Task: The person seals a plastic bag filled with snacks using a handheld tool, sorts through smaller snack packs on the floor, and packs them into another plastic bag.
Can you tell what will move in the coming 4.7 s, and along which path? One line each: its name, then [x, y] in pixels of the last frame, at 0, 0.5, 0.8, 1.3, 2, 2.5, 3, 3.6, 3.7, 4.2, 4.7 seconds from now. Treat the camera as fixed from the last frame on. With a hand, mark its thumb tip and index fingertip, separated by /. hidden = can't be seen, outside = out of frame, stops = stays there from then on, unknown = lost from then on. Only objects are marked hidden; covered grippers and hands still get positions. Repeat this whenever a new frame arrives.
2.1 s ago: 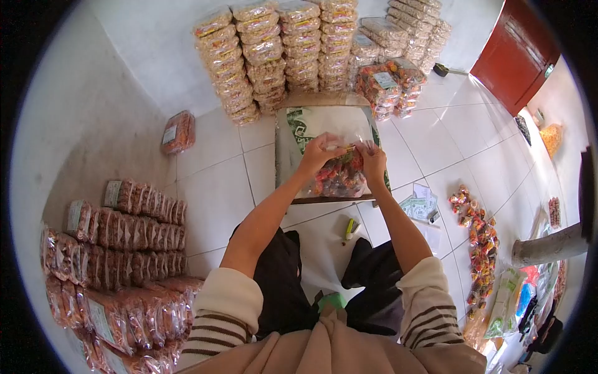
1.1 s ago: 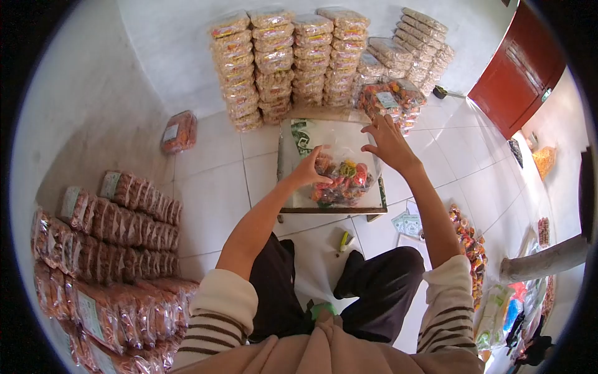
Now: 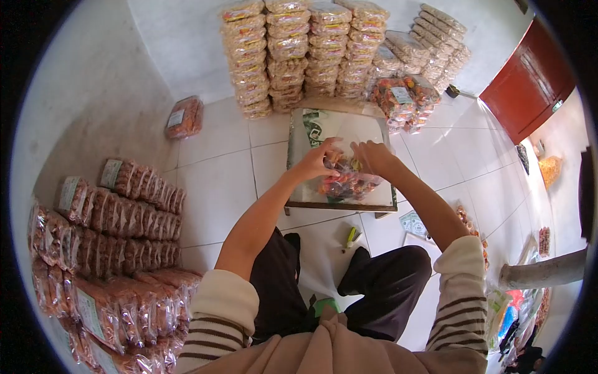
left hand: [337, 175]/[342, 140] [340, 180]/[345, 142] [342, 178]/[346, 142] [350, 182]/[347, 141] [348, 179]/[345, 140] [352, 183]/[344, 141] [351, 177]/[337, 140] [350, 172]/[359, 155] [352, 172]/[360, 156] [356, 167]/[353, 155] [351, 162]/[336, 134]
right hand: [361, 160]/[357, 148] [359, 160]/[357, 148] [362, 154]/[363, 149] [385, 177]/[401, 150] [377, 143]/[377, 133] [368, 183]/[385, 158] [373, 180]/[372, 158] [372, 181]/[369, 167] [372, 181]/[369, 166] [369, 168]/[384, 143] [370, 162]/[376, 143]

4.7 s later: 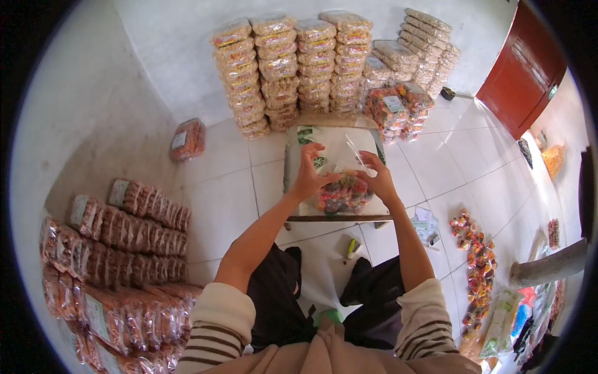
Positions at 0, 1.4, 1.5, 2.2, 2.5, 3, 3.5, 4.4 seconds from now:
left hand: [338, 174]/[321, 148] [349, 179]/[350, 173] [351, 178]/[351, 174] [359, 175]/[354, 160] [361, 172]/[354, 156] [355, 185]/[355, 157] [353, 187]/[354, 166] [351, 179]/[352, 158]
right hand: [356, 172]/[361, 154] [361, 177]/[365, 160] [360, 177]/[362, 162] [367, 171]/[370, 158] [366, 185]/[374, 167] [367, 179]/[383, 163] [364, 177]/[372, 166] [369, 168]/[374, 163]

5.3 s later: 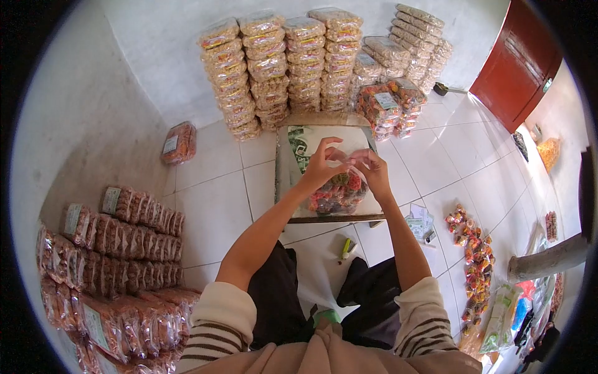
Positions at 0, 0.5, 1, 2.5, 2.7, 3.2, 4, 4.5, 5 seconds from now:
left hand: [351, 166]/[343, 146] [351, 165]/[346, 163] [355, 157]/[348, 158] [346, 165]/[341, 160] [346, 163]/[342, 162] [350, 163]/[346, 159] [344, 156]/[333, 165] [340, 155]/[327, 161] [354, 167]/[341, 142]
right hand: [351, 162]/[352, 156] [354, 175]/[357, 167] [372, 158]/[367, 158] [352, 160]/[350, 160] [370, 149]/[369, 142] [365, 162]/[364, 167] [352, 159]/[358, 166] [346, 165]/[350, 169] [347, 167]/[348, 169]

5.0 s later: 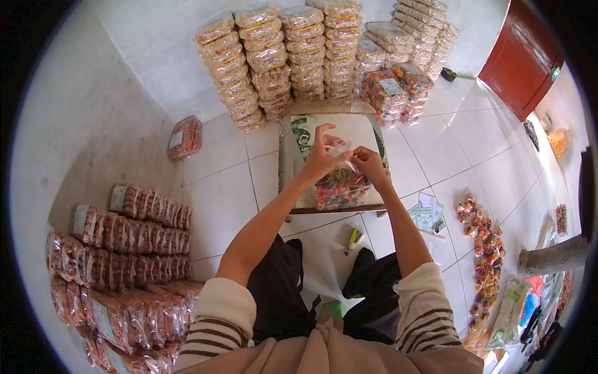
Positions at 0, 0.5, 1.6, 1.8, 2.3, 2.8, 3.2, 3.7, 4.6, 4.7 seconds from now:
left hand: [353, 156]/[339, 130] [317, 127]/[301, 112] [347, 169]/[339, 163] [345, 169]/[338, 162] [346, 171]/[345, 156] [335, 167]/[330, 153] [339, 159]/[331, 150] [342, 159]/[336, 153] [350, 175]/[337, 155] [347, 172]/[335, 152]
right hand: [348, 156]/[349, 158] [348, 156]/[354, 155] [364, 170]/[364, 165] [370, 166]/[371, 158] [353, 168]/[353, 163] [353, 167]/[352, 164] [354, 171]/[349, 166] [349, 169]/[346, 166] [354, 160]/[354, 165] [353, 161]/[354, 165]

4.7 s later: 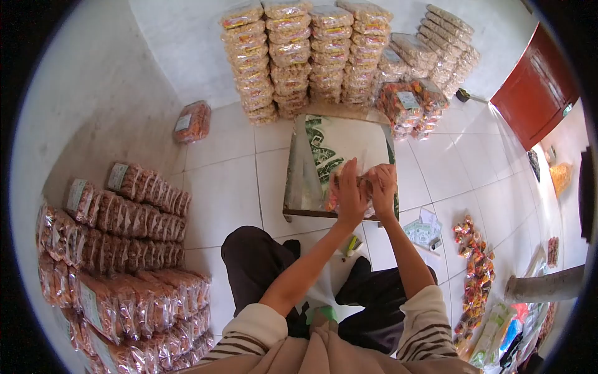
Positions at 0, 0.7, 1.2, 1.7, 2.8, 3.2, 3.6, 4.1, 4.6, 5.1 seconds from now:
clear plastic bag of colorful snack packs: [359, 193] [348, 182] [351, 192] [347, 175] [360, 179] [363, 181] [361, 192] [358, 180] [356, 184] [348, 189]
left hand: [364, 182]/[355, 160] [358, 141]/[349, 144] [352, 135]/[347, 140] [355, 175]/[349, 156] [365, 175]/[363, 155] [368, 171]/[369, 159] [366, 170]/[366, 164] [357, 156]/[353, 153] [356, 165]/[354, 162] [353, 173]/[348, 165]
right hand: [371, 172]/[371, 176] [363, 156]/[362, 156] [364, 167]/[361, 165] [367, 163]/[370, 159] [375, 160]/[373, 165] [377, 158]/[376, 164] [378, 160]/[380, 159] [374, 160]/[377, 155] [362, 167]/[366, 158] [368, 164]/[371, 168]

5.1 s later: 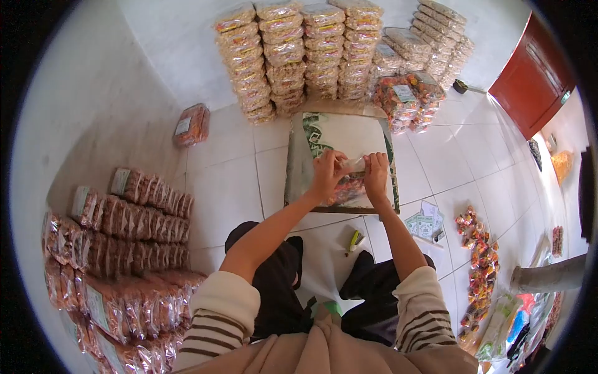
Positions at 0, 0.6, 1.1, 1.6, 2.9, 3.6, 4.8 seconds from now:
clear plastic bag of colorful snack packs: [346, 182] [347, 187] [355, 173] [355, 181] [360, 183] [365, 184] [365, 177]
left hand: [349, 166]/[344, 159] [344, 165]/[341, 162] [358, 147]/[354, 150] [363, 167]/[361, 146] [364, 167]/[365, 148] [366, 166]/[369, 159] [364, 165]/[367, 160]
right hand: [365, 157]/[367, 161] [367, 156]/[368, 162] [366, 146]/[369, 148] [370, 150]/[373, 148] [372, 150]/[373, 159] [373, 158]/[376, 163] [376, 164]/[377, 164]

